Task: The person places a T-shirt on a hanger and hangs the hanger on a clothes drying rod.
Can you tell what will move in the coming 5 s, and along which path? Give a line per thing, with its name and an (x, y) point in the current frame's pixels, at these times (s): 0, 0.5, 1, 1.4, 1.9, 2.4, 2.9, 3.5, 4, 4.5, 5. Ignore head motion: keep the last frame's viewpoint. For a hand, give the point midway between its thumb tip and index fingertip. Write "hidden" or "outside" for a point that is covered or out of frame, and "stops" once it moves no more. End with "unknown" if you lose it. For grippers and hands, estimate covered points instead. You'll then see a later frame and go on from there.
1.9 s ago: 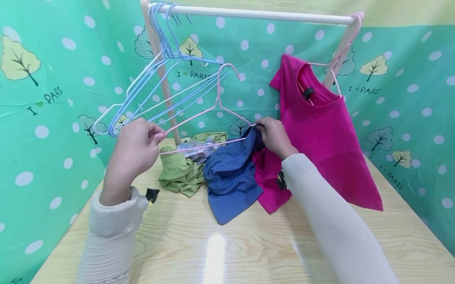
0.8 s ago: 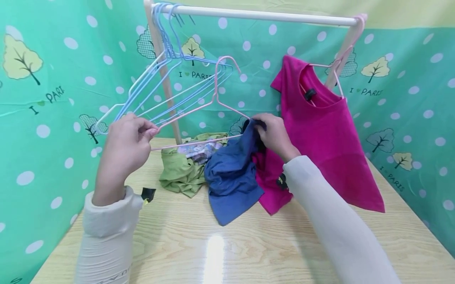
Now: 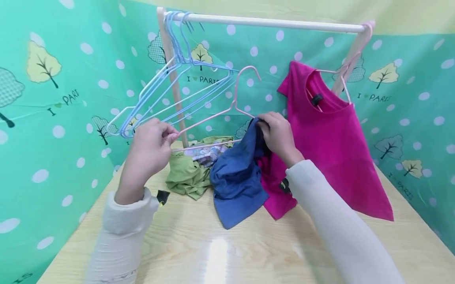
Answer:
pink wire hanger: (227, 123) (228, 122) (230, 123) (231, 122) (233, 120) (237, 117) (237, 114) stops
left hand: (172, 137) (173, 138) (180, 141) (180, 141) (184, 142) (186, 142) (185, 141) (199, 131) (231, 149) (229, 146) (232, 154)
right hand: (255, 120) (253, 115) (252, 115) (252, 115) (246, 113) (245, 111) (242, 107) (244, 102) stops

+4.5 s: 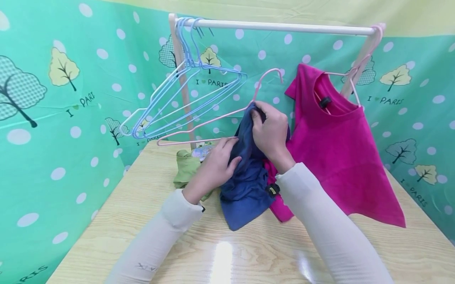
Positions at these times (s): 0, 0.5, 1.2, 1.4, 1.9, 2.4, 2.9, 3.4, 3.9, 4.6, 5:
pink wire hanger: (242, 113) (243, 113) (251, 107) (251, 105) (258, 104) (265, 100) (270, 102) (270, 105) (271, 109) (267, 117) (267, 118)
navy blue T-shirt: (246, 171) (246, 171) (248, 168) (250, 168) (246, 168) (240, 163) (237, 164) (231, 167) (233, 169) (234, 174) (234, 175)
left hand: (237, 148) (239, 155) (236, 152) (243, 157) (235, 154) (219, 143) (213, 135) (209, 133) (216, 144) (220, 159) (223, 159)
right hand: (250, 104) (252, 102) (264, 97) (264, 96) (269, 97) (276, 97) (279, 100) (280, 102) (281, 105) (278, 110) (277, 113)

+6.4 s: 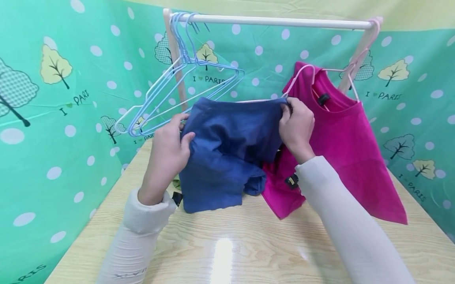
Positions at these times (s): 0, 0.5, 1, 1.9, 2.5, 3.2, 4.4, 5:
pink wire hanger: (274, 99) (273, 105) (266, 106) (252, 112) (262, 104) (262, 107) (248, 110) (235, 99)
navy blue T-shirt: (227, 150) (216, 152) (218, 155) (222, 161) (219, 152) (207, 147) (220, 154) (215, 152)
left hand: (187, 123) (170, 114) (181, 120) (201, 132) (174, 125) (153, 119) (193, 125) (180, 116)
right hand: (282, 99) (279, 104) (273, 105) (261, 109) (270, 104) (268, 106) (254, 107) (254, 103)

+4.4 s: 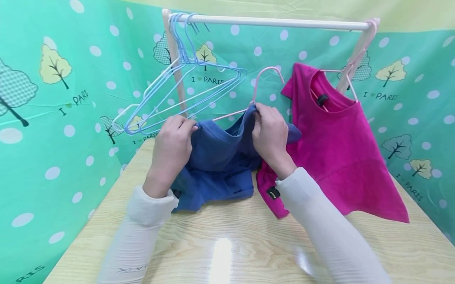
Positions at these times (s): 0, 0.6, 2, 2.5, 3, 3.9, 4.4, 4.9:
pink wire hanger: (247, 110) (234, 99) (221, 88) (226, 90) (235, 95) (240, 99) (253, 80) (266, 71)
navy blue T-shirt: (219, 154) (214, 152) (216, 144) (218, 146) (222, 150) (227, 155) (232, 150) (241, 154)
left hand: (192, 125) (179, 116) (166, 113) (174, 116) (188, 122) (195, 128) (142, 109) (149, 119)
right hand: (252, 107) (253, 103) (282, 97) (262, 100) (233, 108) (227, 98) (240, 85) (254, 74)

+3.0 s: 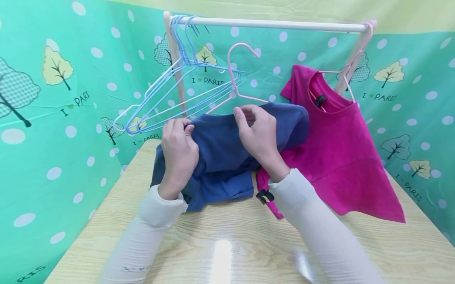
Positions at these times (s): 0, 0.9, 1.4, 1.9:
pink wire hanger: (235, 96) (240, 99) (253, 81) (265, 72)
navy blue T-shirt: (222, 150) (227, 155) (232, 150) (241, 154)
left hand: (188, 123) (196, 128) (142, 110) (150, 119)
right hand: (233, 108) (226, 99) (240, 86) (253, 75)

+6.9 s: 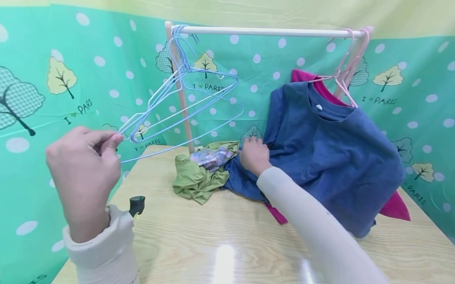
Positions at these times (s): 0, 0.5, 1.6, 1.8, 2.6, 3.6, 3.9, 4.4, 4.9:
light blue wire hanger: (181, 122) (183, 130) (189, 133) (190, 133) (191, 133) (191, 123) (192, 123) (192, 121) (190, 117)
green printed T-shirt: (202, 171) (202, 171) (204, 172) (205, 172) (205, 173) (211, 180) (215, 179) (218, 176) (223, 170)
left hand: (112, 132) (118, 139) (128, 138) (128, 139) (129, 138) (124, 134) (127, 133) (125, 132) (122, 130)
right hand: (240, 148) (223, 159) (236, 173) (235, 183) (235, 157) (232, 152) (241, 153) (247, 141) (255, 115)

